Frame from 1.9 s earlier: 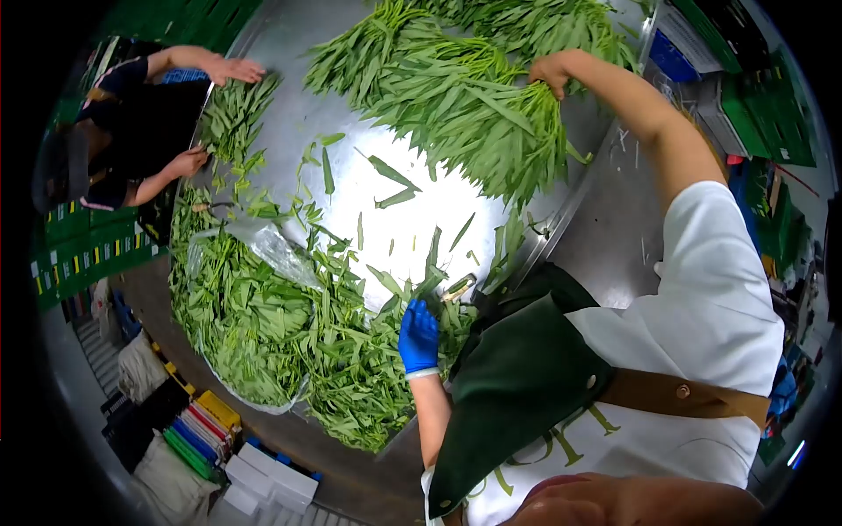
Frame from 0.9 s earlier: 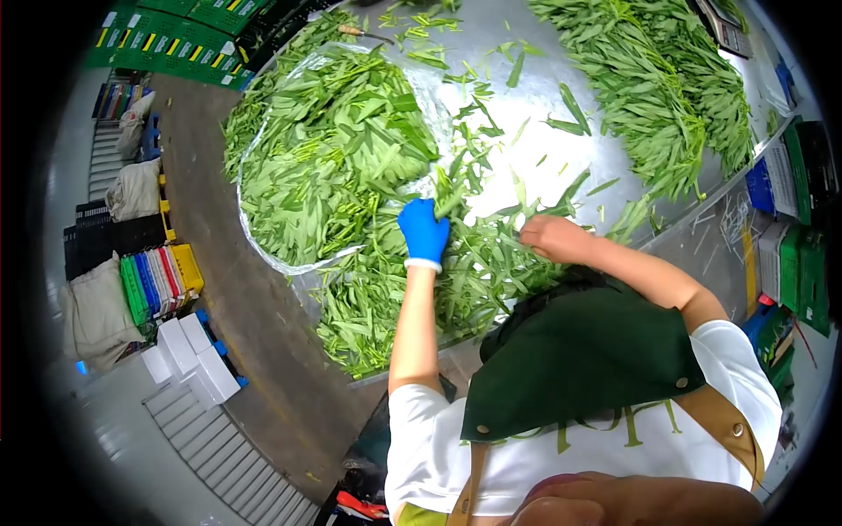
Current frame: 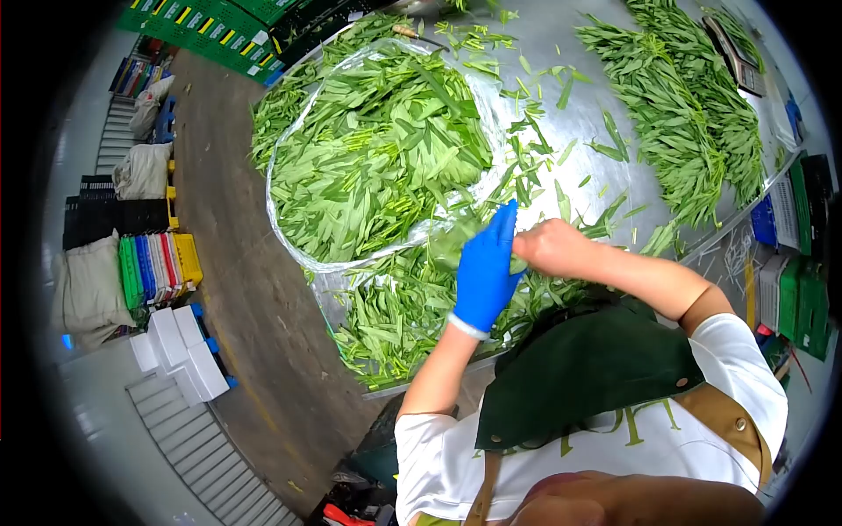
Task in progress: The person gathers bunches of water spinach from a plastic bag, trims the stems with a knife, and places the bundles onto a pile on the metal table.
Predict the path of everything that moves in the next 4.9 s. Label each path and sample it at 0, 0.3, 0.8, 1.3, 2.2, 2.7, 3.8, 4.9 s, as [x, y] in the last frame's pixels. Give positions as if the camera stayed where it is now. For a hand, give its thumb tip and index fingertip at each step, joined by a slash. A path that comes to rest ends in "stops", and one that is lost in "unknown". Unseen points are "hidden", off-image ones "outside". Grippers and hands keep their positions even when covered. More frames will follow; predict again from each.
wooden-handled knife: hidden hidden hidden hidden hidden hidden [605, 228] [605, 265]
water spinach bunch: hidden [399, 82] [402, 64] [404, 56] [331, 75] [309, 124] [351, 239] [531, 294]
water spinach bunch: hidden hidden hidden hidden [417, 48] [393, 76] [464, 92] [570, 172]
handful of loose leaves: [458, 239] [415, 190] hidden hidden hidden hidden hidden hidden
left hand: [511, 258]/[507, 211] [397, 205]/[397, 189] [420, 75]/[413, 46] [394, 57]/[389, 54] [313, 74]/[307, 60] [278, 133]/[253, 115] [280, 290]/[243, 252] [538, 283]/[527, 258]
right hand: [528, 250]/[526, 247] [566, 212]/[565, 207] [551, 204]/[548, 202] [546, 193]/[546, 193] [438, 50]/[431, 33] [425, 67]/[421, 54] [554, 82]/[550, 58] [624, 273]/[613, 258]

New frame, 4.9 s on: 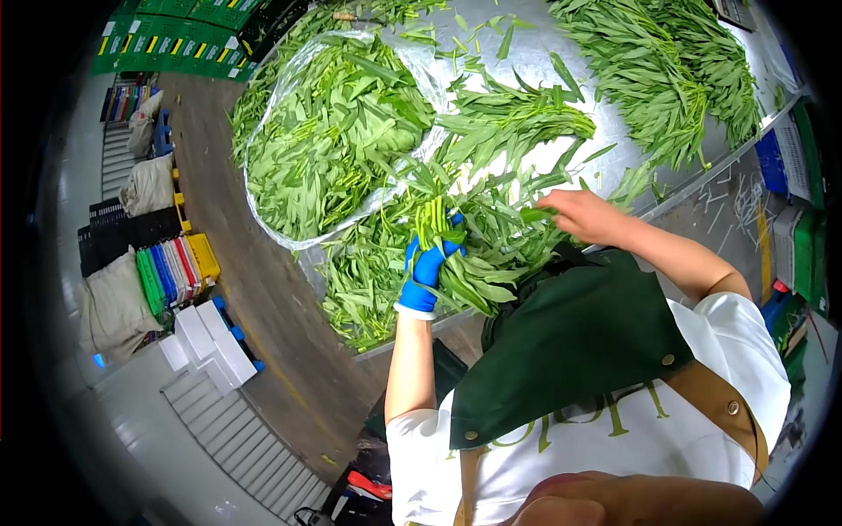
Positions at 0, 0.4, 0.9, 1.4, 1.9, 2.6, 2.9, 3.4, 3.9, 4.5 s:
wooden-handled knife: [529, 214] [475, 236] [568, 215] [569, 209] hidden hidden hidden hidden hidden hidden
water spinach bunch: [458, 250] [472, 259] [435, 259] [461, 265] [459, 233] [485, 217] [473, 234] [477, 233] [478, 251] [465, 260]
left hand: [456, 238]/[450, 214] [476, 250]/[476, 243] [396, 250]/[401, 241] [421, 238]/[424, 220] [426, 244]/[435, 233] [383, 253]/[381, 244] [400, 246]/[397, 233] [438, 238]/[438, 221] [450, 257]/[448, 231] [421, 265]/[407, 232]
right hand: [559, 221]/[542, 206] [512, 241]/[496, 228] [584, 230]/[569, 213] [506, 307]/[469, 261] [522, 238]/[472, 193] [549, 221]/[497, 187] [537, 231]/[486, 201] [531, 229]/[482, 204] [523, 236]/[474, 232] [524, 239]/[467, 236]

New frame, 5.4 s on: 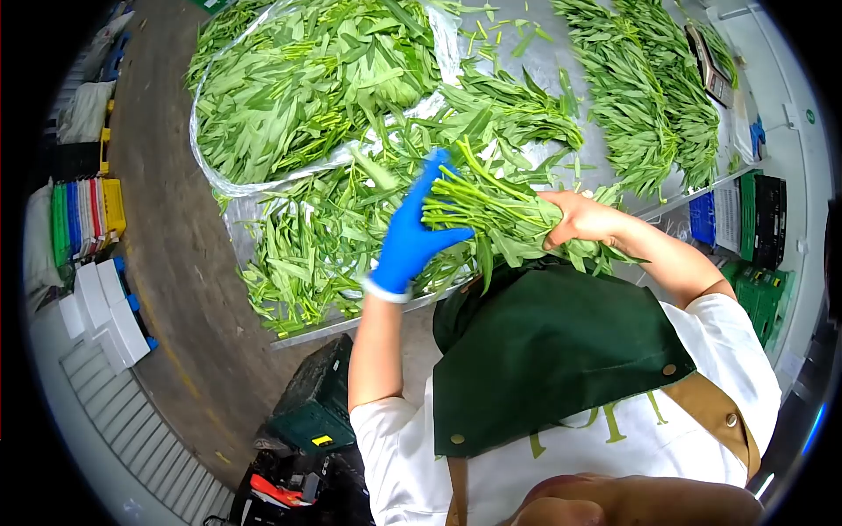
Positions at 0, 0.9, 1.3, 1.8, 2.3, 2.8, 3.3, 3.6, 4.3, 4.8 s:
water spinach bunch: [507, 217] [510, 199] [501, 202] [483, 196] [470, 189] [495, 182] [433, 195] [459, 223] [664, 181] [650, 168]
left hand: [452, 209]/[439, 169] [397, 200]/[399, 206] [438, 193]/[419, 159] [418, 215]/[405, 183] [454, 211]/[447, 190] [428, 217]/[388, 191] [434, 213]/[446, 187] [444, 217]/[472, 191] [542, 157]/[551, 147] [596, 140]/[592, 103]
right hand: [549, 250]/[519, 214] [547, 229]/[523, 195] [536, 241]/[509, 204] [522, 238]/[492, 197] [515, 230]/[492, 168] [535, 209]/[528, 202] [521, 225]/[518, 213] [556, 244]/[549, 229] [697, 189]/[695, 175] [678, 168]/[676, 160]

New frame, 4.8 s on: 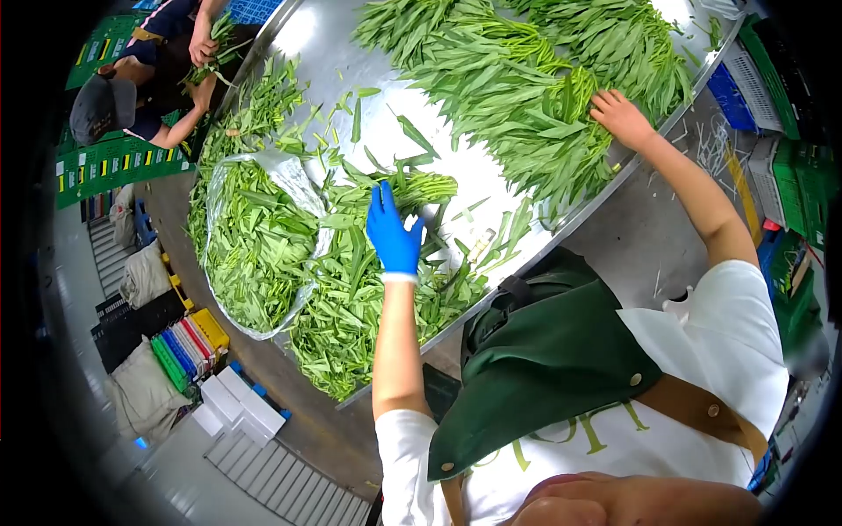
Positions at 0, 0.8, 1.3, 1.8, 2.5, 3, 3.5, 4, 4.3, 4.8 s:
wooden-handled knife: [482, 251] [456, 262] [395, 307] [353, 329] [386, 310] [414, 294] stops
water spinach bunch: [395, 195] [392, 195] [364, 300] [381, 318] [380, 321] [380, 317] [383, 303] [394, 317] [406, 289] [394, 306]
left hand: [423, 213]/[390, 186] [423, 192]/[424, 185] [350, 302]/[331, 275] [368, 319]/[362, 309] [326, 341]/[317, 326] [332, 330]/[339, 311] [308, 346]/[308, 338] [302, 337]/[305, 331] [350, 320]/[336, 307] [346, 333]/[346, 324]
right hand: [606, 119]/[598, 111] [472, 266]/[468, 264] [430, 304]/[411, 294] [385, 320]/[377, 315] [397, 311]/[364, 270] [407, 329]/[369, 311] [426, 307]/[383, 297] [427, 323]/[396, 305] [438, 286]/[415, 274] [409, 319]/[392, 297]

